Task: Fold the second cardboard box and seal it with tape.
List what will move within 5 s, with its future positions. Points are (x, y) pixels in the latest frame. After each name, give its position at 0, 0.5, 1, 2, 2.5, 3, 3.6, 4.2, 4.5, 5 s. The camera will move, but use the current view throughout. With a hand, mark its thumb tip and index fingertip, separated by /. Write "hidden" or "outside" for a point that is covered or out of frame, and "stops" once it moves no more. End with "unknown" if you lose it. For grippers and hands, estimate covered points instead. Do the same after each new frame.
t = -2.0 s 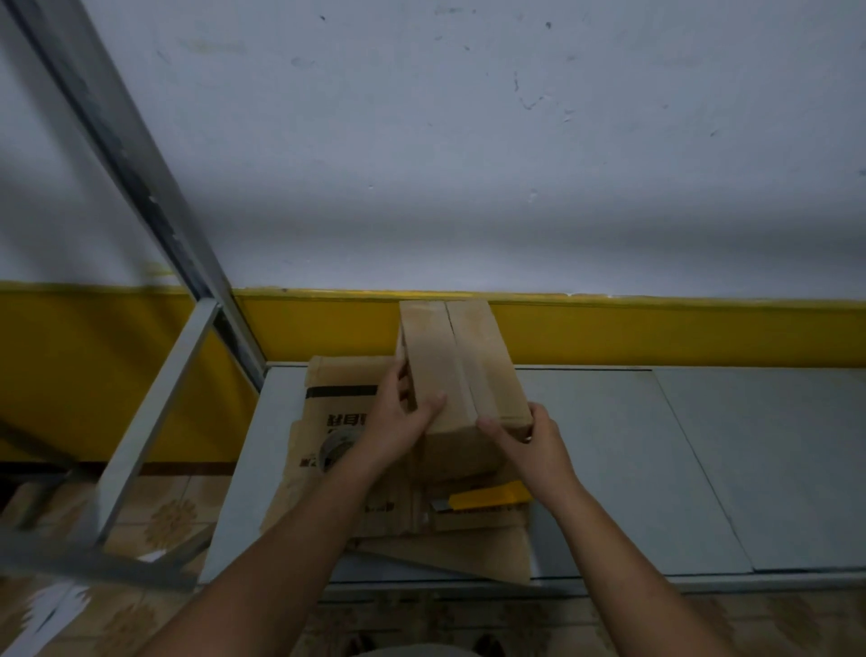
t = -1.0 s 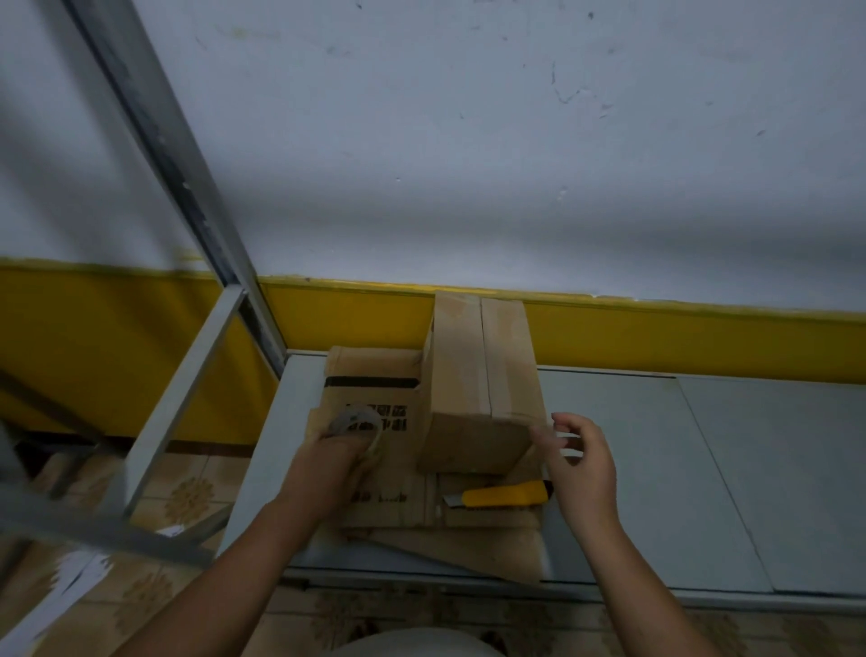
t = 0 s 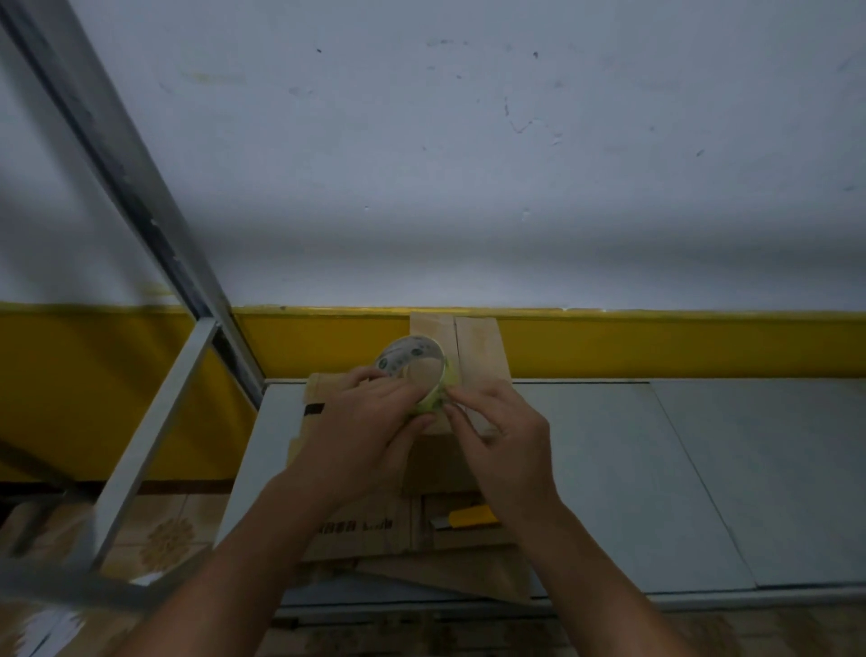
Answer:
roll of clear tape: (413, 374) (434, 399) (407, 379) (420, 379) (418, 372) (420, 377) (432, 388) (430, 386) (426, 386) (425, 393)
left hand: (427, 416)/(420, 413) (427, 437)/(423, 432) (432, 412)/(436, 400) (436, 416)/(436, 397) (440, 411)/(433, 401) (441, 418)/(434, 411) (450, 426)/(442, 415) (448, 419)/(441, 414) (446, 421)/(439, 416) (460, 425)/(448, 419)
right hand: (450, 406)/(452, 382) (449, 401)/(446, 355) (446, 407)/(448, 372) (458, 400)/(467, 372) (460, 395)/(458, 379) (460, 402)/(458, 397) (471, 408)/(472, 417) (461, 411)/(481, 388) (464, 408)/(485, 390) (470, 407)/(487, 401)

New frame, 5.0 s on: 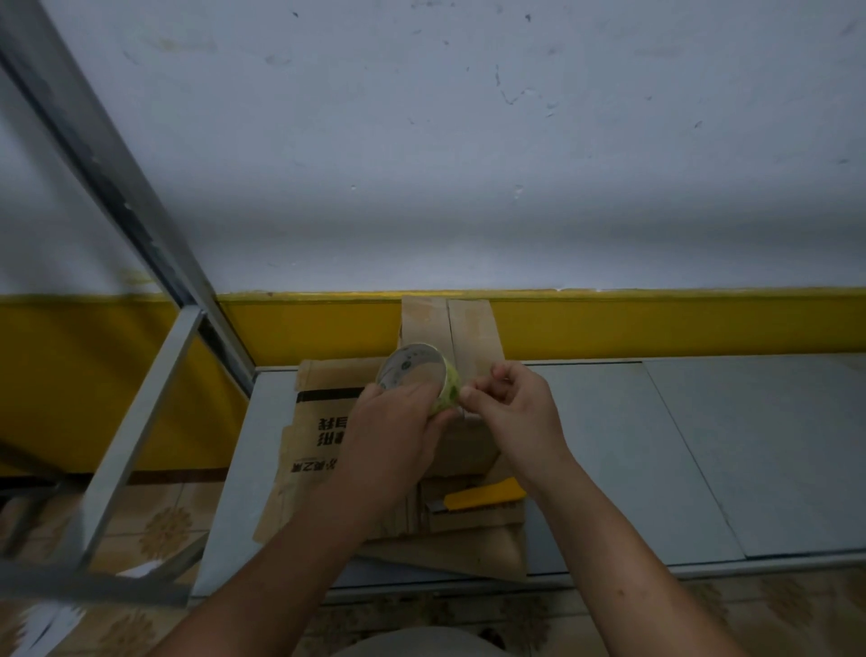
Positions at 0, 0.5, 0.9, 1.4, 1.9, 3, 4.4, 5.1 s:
roll of clear tape: (417, 379) (427, 387) (424, 397) (412, 410) (421, 413) (432, 433) (321, 399) (322, 420)
left hand: (454, 410)/(442, 403) (459, 416)/(437, 434) (445, 401)/(419, 430) (430, 383)/(410, 429) (443, 396)/(414, 430) (433, 420)/(420, 449) (352, 367)/(345, 374) (348, 390)/(342, 397)
right hand: (464, 392)/(481, 385) (473, 379)/(495, 377) (482, 372)/(507, 363) (516, 368)/(540, 360) (517, 377)/(546, 370) (522, 381)/(518, 372) (542, 399)/(541, 390) (530, 407)/(526, 401)

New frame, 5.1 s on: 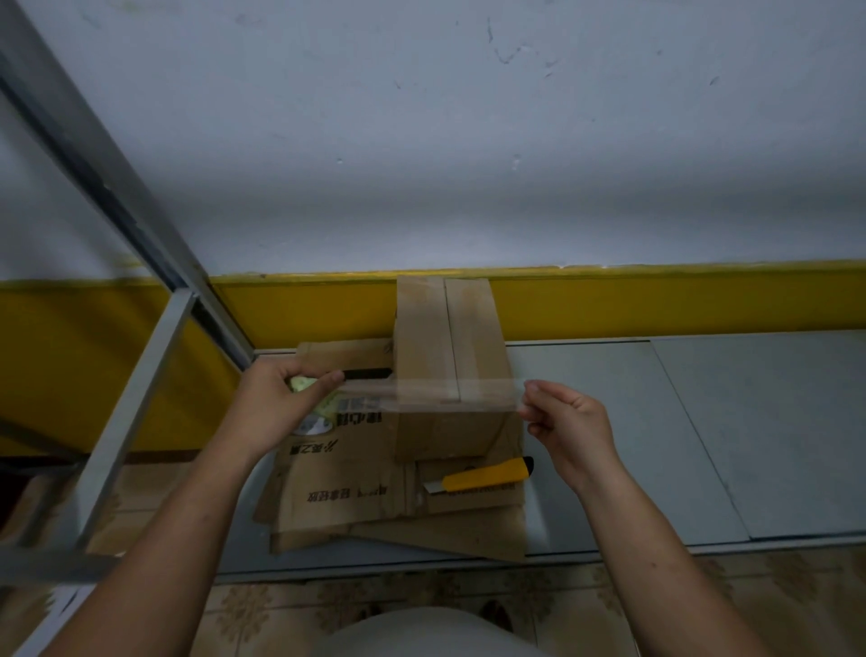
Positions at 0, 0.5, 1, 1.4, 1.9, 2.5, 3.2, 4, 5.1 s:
roll of clear tape: (313, 404) (321, 413) (338, 421) (332, 431) (313, 423) (291, 408) hidden hidden hidden
yellow utility knife: (482, 477) (482, 477) (482, 477) (482, 477) (471, 483) (386, 465) (370, 435) (375, 463) (445, 484)
left hand: (339, 374)/(334, 381) (346, 387)/(342, 392) (352, 394)/(363, 396) (353, 416)/(351, 418) (352, 415)/(355, 400) (351, 398)/(404, 351) (354, 384)/(404, 350) (348, 383)/(404, 353) (339, 387)/(371, 350)
right hand: (528, 390)/(524, 382) (514, 401)/(512, 394) (521, 394)/(516, 396) (518, 440)/(506, 429) (479, 499)/(475, 473) (385, 455)/(393, 462) (373, 405)/(370, 432) (380, 432)/(372, 459) (463, 493)/(452, 468)

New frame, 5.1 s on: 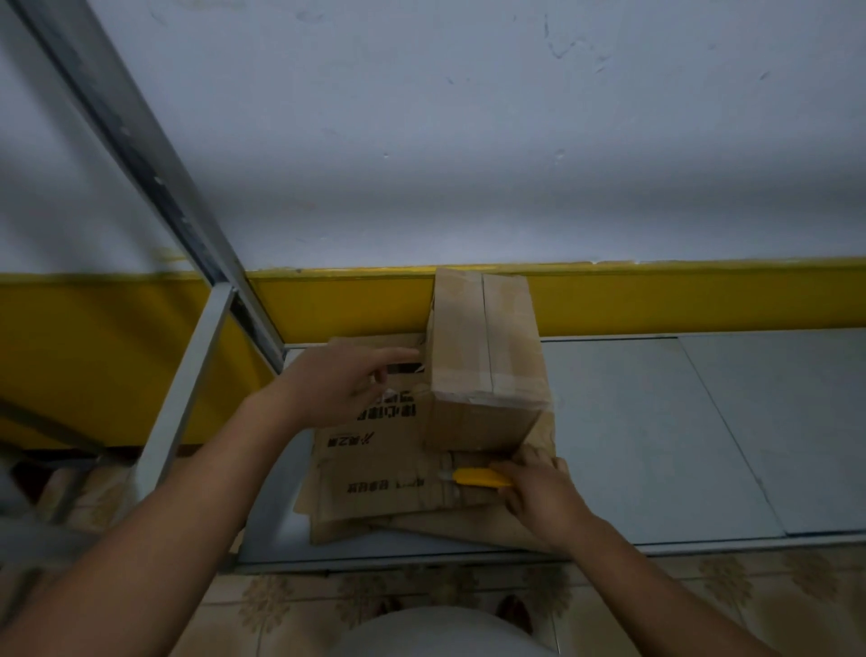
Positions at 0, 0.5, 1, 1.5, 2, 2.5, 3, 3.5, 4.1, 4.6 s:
roll of clear tape: hidden hidden (360, 433) hidden hidden hidden (379, 442) stops
left hand: (385, 380)/(417, 344) (384, 449)/(408, 391) (387, 456)/(414, 402) (403, 443)/(407, 389) (403, 446)/(397, 385) (397, 445)/(408, 396) (416, 368)/(420, 374) (422, 385)/(428, 385) (418, 400)/(425, 400) (419, 399)/(420, 411)
right hand: (500, 487)/(488, 462) (507, 494)/(496, 461) (505, 493)/(496, 463) (509, 490)/(500, 466) (508, 488)/(501, 463) (506, 486)/(500, 463) (570, 365)/(565, 355) (512, 379)/(536, 346) (509, 381)/(534, 347) (516, 382)/(535, 352)

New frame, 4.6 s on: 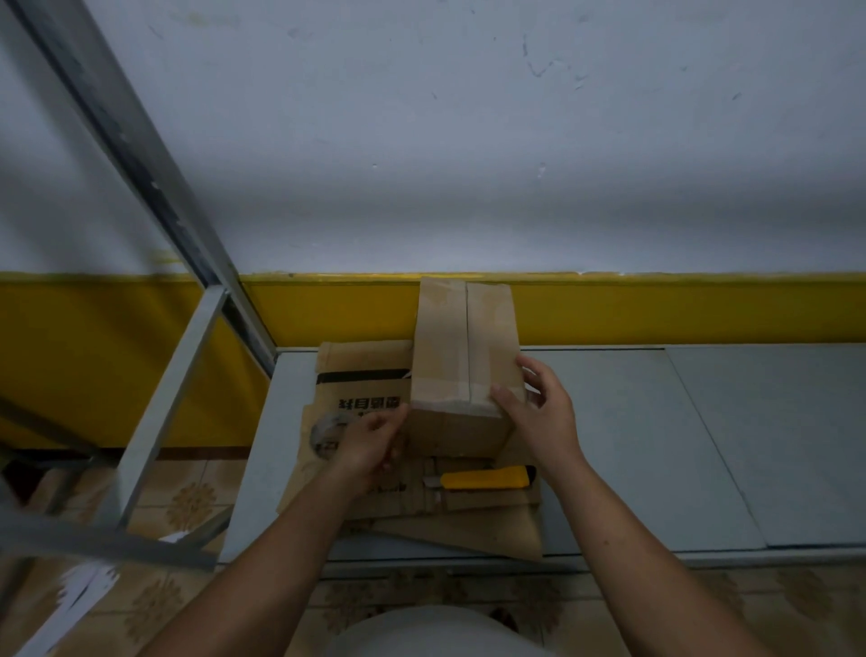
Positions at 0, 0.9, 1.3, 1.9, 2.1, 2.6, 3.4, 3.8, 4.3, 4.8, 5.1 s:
small brown cardboard box: (464, 368) (464, 368) (464, 368) (464, 368) (464, 368) (464, 368) (467, 368) (466, 366) (469, 361) (460, 343) (448, 342)
left hand: (402, 402)/(404, 414) (414, 404)/(419, 376) (412, 401)/(408, 392) (413, 412)/(409, 392) (391, 399)/(404, 380) (394, 409)/(423, 377) (423, 399)/(423, 372) (383, 415)/(370, 379) (444, 376)/(420, 348) (424, 368)/(401, 350) (412, 367)/(393, 363)
right hand: (496, 386)/(517, 358) (518, 417)/(529, 381) (520, 415)/(528, 404) (512, 427)/(518, 413) (535, 417)/(524, 405) (529, 424)/(519, 389) (513, 414)/(520, 391) (508, 419)/(522, 385) (511, 361)/(517, 348) (496, 377)/(510, 341) (454, 389)/(458, 339)

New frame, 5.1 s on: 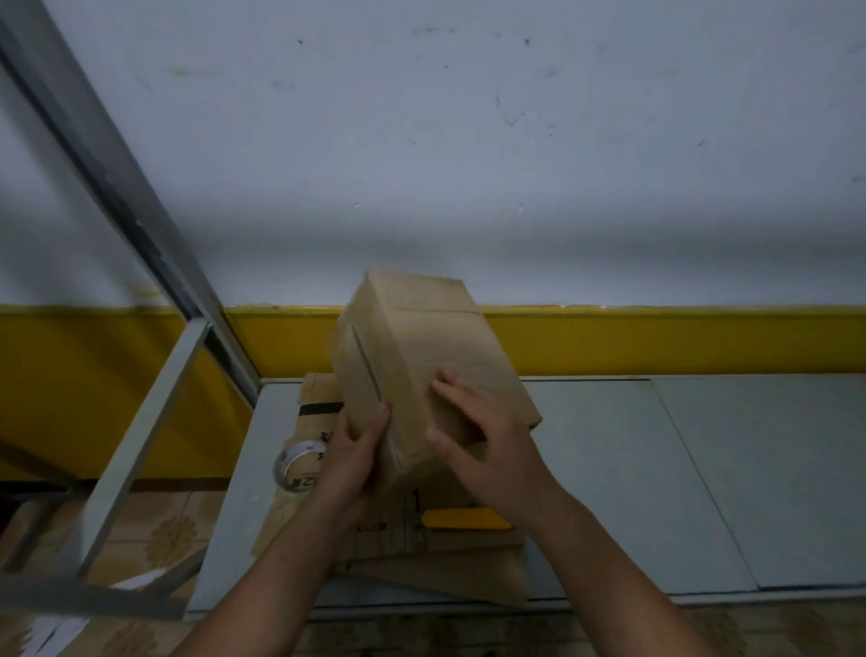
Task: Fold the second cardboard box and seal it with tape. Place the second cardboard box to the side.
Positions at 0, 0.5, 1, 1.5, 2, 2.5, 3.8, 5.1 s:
small brown cardboard box: (426, 379) (432, 378) (448, 388) (441, 404) (465, 401) (617, 440) outside outside
left hand: (389, 405)/(374, 397) (413, 441)/(356, 394) (349, 394)/(324, 357) (320, 374)/(346, 379) (369, 364)/(374, 368) (530, 363)/(548, 372) outside outside
right hand: (429, 430)/(434, 378) (504, 411)/(489, 416) (517, 436)/(526, 400) (516, 411)/(535, 362) (548, 414)/(570, 365) (740, 511)/(783, 467) outside outside

